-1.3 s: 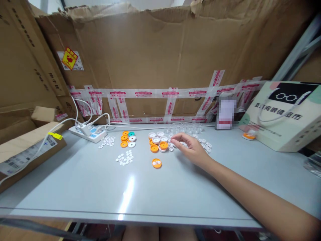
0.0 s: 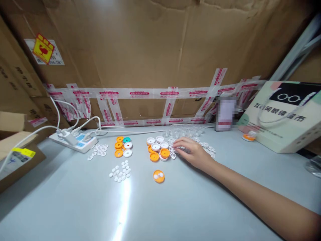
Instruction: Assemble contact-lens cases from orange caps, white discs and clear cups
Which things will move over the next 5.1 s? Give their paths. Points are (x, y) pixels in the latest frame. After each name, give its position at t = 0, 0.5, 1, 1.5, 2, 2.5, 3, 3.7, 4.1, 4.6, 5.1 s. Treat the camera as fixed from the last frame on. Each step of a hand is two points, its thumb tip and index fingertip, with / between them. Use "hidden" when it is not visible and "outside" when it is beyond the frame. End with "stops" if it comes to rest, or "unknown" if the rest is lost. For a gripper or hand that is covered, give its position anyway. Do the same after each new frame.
round white housing: (165, 145) (164, 146) (163, 161) (163, 155) (153, 166) (157, 173) (158, 171) (158, 173) (159, 174) (160, 178) (160, 178)
right hand: (177, 149)/(173, 150) (167, 146)/(166, 149) (168, 166)/(168, 164) (165, 157)/(167, 153) (166, 178)/(167, 163) (163, 186)/(156, 175) (159, 187)/(163, 179) (159, 187)/(161, 179) (159, 187)/(160, 178) (159, 188)/(163, 181) (162, 188)/(161, 180)

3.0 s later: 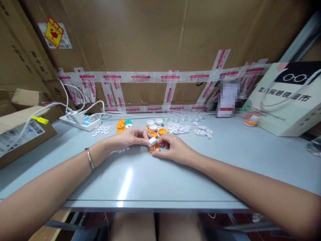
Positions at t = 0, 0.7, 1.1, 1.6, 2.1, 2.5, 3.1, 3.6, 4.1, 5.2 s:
round white housing: (152, 141) (153, 144) (154, 144) (154, 147) stops
white lens holder stem: hidden hidden hidden hidden hidden hidden hidden hidden (187, 118) (144, 116)
left hand: (150, 143)/(147, 143) (151, 148)/(148, 148) (152, 148)/(149, 148) (153, 153)/(159, 144) (153, 153)/(159, 146) (155, 154)/(159, 146) (156, 155)/(158, 146) (159, 152)/(160, 143) (158, 138)/(160, 134) (147, 117)/(147, 114)
right hand: (153, 154)/(157, 149) (153, 154)/(155, 149) (153, 154)/(154, 149) (153, 155)/(157, 150) (155, 155)/(155, 150) (156, 155)/(155, 150) (177, 123)/(176, 123) (185, 126)/(185, 127) (185, 115)/(185, 116) (173, 137)/(169, 135)

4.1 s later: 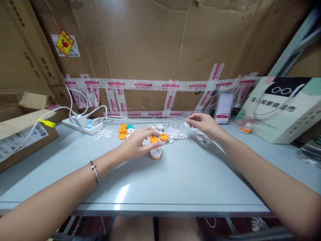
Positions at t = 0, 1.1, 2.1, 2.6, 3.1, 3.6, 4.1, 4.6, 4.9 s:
white lens holder stem: (187, 125) (149, 122) (155, 130) (159, 134) (160, 140) (158, 136) (154, 138) stops
white perforated disc: hidden (171, 141) (169, 140) (168, 137) (164, 135) (161, 135) (156, 137) stops
left hand: (161, 143)/(163, 139) (152, 123)/(152, 120) (155, 127)/(160, 125) (160, 134)/(161, 135) (160, 139)/(161, 142) (159, 137)/(160, 137) (155, 138)/(156, 140) (154, 134)/(153, 138) (154, 135)/(153, 140)
right hand: (185, 121)/(186, 123) (174, 143)/(170, 141) (171, 140)/(169, 143) (167, 132)/(169, 135) (163, 132)/(163, 133) (160, 138)/(155, 133) (158, 140)/(150, 134) (156, 140)/(150, 136) (156, 142)/(152, 140)

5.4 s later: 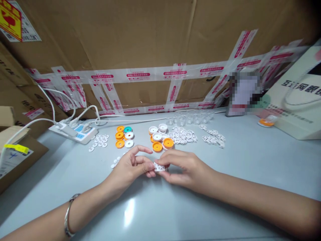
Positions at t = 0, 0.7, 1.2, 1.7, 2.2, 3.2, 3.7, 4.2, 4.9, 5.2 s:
white lens holder stem: (159, 167) (163, 168) (164, 166) (163, 159) (155, 151) (166, 162) (159, 153) (160, 154) (161, 156) (161, 158)
white perforated disc: (160, 168) (165, 168) (166, 163) (166, 156) (157, 151) (167, 161) (161, 153) (161, 154) (161, 157) (162, 159)
white perforated disc: hidden hidden hidden hidden hidden hidden hidden (180, 135) (167, 151) (167, 154)
left hand: (157, 164)/(153, 156) (159, 175)/(162, 167) (158, 173)/(169, 164) (158, 165)/(167, 158) (154, 155)/(154, 148) (157, 168)/(164, 167) (152, 154)/(154, 154) (153, 156)/(155, 155) (156, 159)/(157, 156) (157, 161)/(159, 157)
right hand: (161, 172)/(155, 169) (165, 170)/(162, 176) (164, 164)/(166, 174) (161, 160)/(165, 169) (178, 134)/(178, 137) (164, 167)/(161, 165) (188, 134)/(181, 134) (184, 139)/(179, 139) (166, 160)/(160, 147) (166, 159)/(159, 150)

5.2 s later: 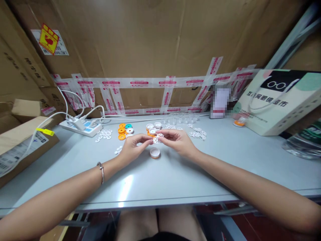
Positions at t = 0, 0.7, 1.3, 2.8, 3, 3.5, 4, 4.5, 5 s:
left hand: (153, 141)/(154, 140) (151, 140)/(152, 141) (152, 142)/(153, 143) (158, 154)/(154, 147) (157, 152)/(156, 144) stops
right hand: (159, 138)/(154, 134) (158, 143)/(151, 135) (157, 146)/(153, 139) (158, 142)/(153, 138) (157, 143)/(155, 140) (156, 144)/(156, 145) (156, 145)/(155, 147) (162, 134)/(159, 133) (196, 118)/(196, 112)

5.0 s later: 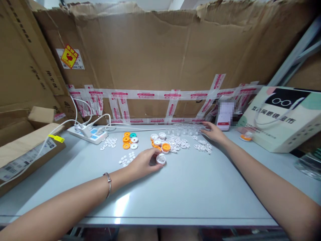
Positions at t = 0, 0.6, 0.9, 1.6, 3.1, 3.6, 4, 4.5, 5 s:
white lens holder stem: (161, 158) (161, 158) (162, 157) (161, 156) (163, 150) (163, 151) (164, 151) (162, 152) (160, 150)
clear plastic cup: (203, 127) (176, 132) (163, 151) (162, 154) (163, 148) (163, 149) (164, 149) (163, 150) (160, 148)
left hand: (163, 165)/(162, 157) (163, 166)/(162, 153) (163, 165)/(158, 155) (163, 165)/(157, 155) (166, 156)/(160, 155) (166, 159)/(158, 156) (167, 160)/(161, 152) (166, 161)/(160, 156) (166, 164)/(156, 152)
right hand: (201, 130)/(201, 124) (177, 138)/(177, 128) (164, 158)/(160, 148) (163, 160)/(159, 153) (167, 148)/(165, 143) (164, 150)/(167, 148) (167, 148)/(169, 148) (164, 150)/(170, 150) (163, 155)/(165, 147)

